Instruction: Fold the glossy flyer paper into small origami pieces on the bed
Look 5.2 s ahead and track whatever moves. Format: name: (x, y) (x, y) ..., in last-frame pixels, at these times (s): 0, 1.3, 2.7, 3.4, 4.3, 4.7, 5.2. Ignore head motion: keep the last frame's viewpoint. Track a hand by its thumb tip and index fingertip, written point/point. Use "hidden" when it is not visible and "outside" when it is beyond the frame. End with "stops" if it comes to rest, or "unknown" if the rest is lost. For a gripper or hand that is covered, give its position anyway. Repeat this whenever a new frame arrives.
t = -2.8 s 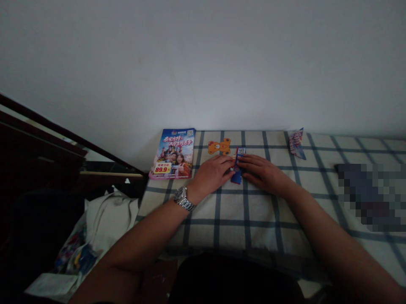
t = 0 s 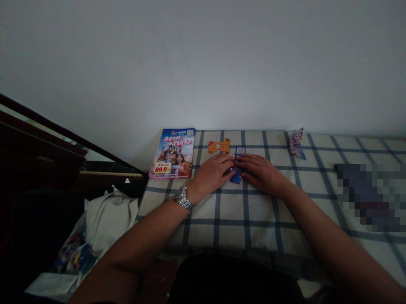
right hand: (243, 175)/(234, 165) (244, 172)/(238, 165) (246, 169)/(245, 161) (246, 170)/(246, 163) stops

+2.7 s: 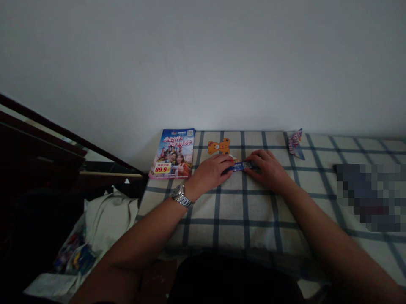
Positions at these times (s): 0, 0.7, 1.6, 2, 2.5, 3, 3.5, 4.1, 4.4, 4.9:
right hand: (245, 169)/(245, 162) (246, 170)/(245, 163) (246, 170)/(243, 164) (246, 170)/(244, 163) (246, 170)/(244, 166) (246, 170)/(244, 165) (248, 167)/(241, 162) (247, 169)/(239, 164) (245, 172)/(236, 167) (244, 174)/(236, 168)

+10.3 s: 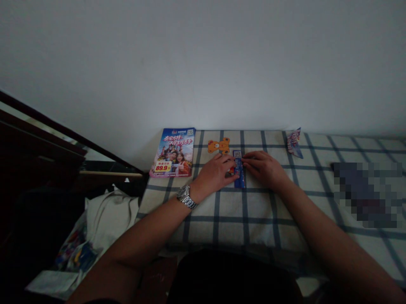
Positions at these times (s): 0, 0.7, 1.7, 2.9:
right hand: (245, 165)/(239, 162) (244, 163)/(240, 153) (245, 162)/(239, 154) (242, 161)/(239, 159)

